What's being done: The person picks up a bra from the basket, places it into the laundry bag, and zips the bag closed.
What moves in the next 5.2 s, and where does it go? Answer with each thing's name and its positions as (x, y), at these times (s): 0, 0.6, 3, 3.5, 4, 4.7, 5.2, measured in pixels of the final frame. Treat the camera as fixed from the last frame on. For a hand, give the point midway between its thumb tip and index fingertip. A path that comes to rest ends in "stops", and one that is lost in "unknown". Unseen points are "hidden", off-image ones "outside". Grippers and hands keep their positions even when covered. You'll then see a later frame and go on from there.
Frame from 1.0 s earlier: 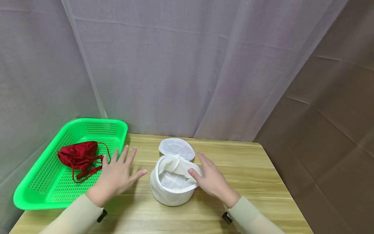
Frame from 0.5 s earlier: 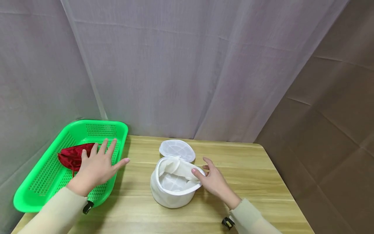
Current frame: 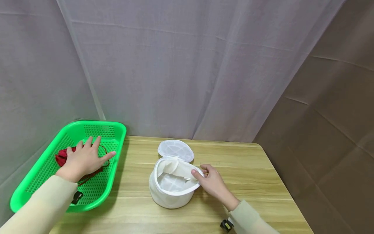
red bra: (63, 157) (80, 152) hidden (99, 151) (110, 145) (125, 142) (135, 143)
left hand: (115, 145) (107, 151) unknown

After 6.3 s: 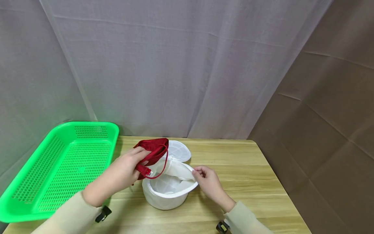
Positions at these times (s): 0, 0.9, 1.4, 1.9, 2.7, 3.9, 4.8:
red bra: (153, 151) (168, 167) (167, 171) (167, 178) (164, 180) (164, 180) (156, 171)
left hand: (153, 160) (168, 176) (169, 181) (170, 191) (161, 174) (161, 171) (156, 156)
right hand: (199, 171) (197, 170) (197, 170) (196, 170) (197, 170) (197, 171) (199, 162)

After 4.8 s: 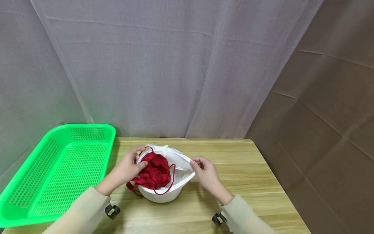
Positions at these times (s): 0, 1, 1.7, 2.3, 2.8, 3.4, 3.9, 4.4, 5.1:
red bra: (154, 172) (155, 175) (155, 176) (155, 176) (155, 175) (156, 175) (160, 175) stops
left hand: (154, 156) (148, 164) (145, 177) (145, 181) (147, 173) (148, 168) (162, 167) (166, 178) (165, 171)

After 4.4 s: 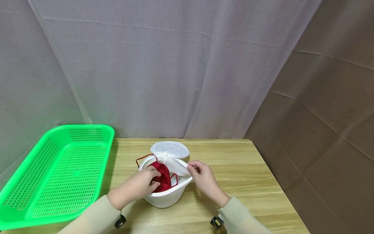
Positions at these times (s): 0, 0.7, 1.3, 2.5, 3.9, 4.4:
red bra: (162, 177) (160, 178) (157, 178) (158, 177) (173, 177) hidden
white mesh laundry bag with lid: (167, 181) (166, 181) (165, 181) (166, 180) (181, 179) hidden
left hand: (166, 179) (164, 172) (152, 155) (138, 167) (136, 148) unknown
right hand: (193, 166) (194, 166) (194, 167) (196, 167) (209, 164) unknown

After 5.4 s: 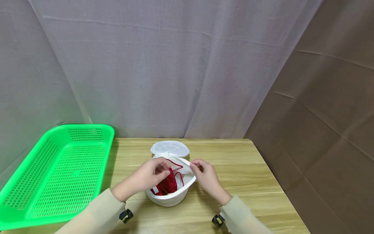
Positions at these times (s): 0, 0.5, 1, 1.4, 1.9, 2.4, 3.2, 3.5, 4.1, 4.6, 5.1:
red bra: (166, 182) (163, 180) (157, 178) stops
white mesh laundry bag with lid: (170, 181) (169, 180) (168, 179) (169, 179) (168, 179) (166, 177) (163, 178) stops
left hand: (176, 170) (169, 161) (155, 156) (155, 161) (154, 160) (147, 158) (147, 150) (149, 144) (153, 148) (153, 148) (148, 141)

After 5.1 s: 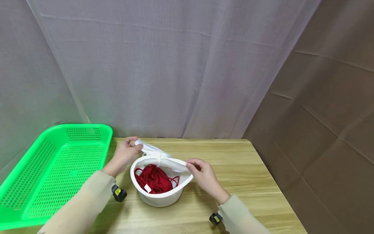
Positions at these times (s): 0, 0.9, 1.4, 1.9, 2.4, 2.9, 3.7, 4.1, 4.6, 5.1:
white mesh laundry bag with lid: (160, 179) (159, 177) (160, 176) (159, 176) (158, 177) (160, 180) (162, 181) (162, 181) (163, 184) (162, 187)
left hand: (147, 142) (148, 139) (147, 139) (146, 144) (147, 149) (146, 162) (148, 176) (150, 168) (155, 163) (154, 168)

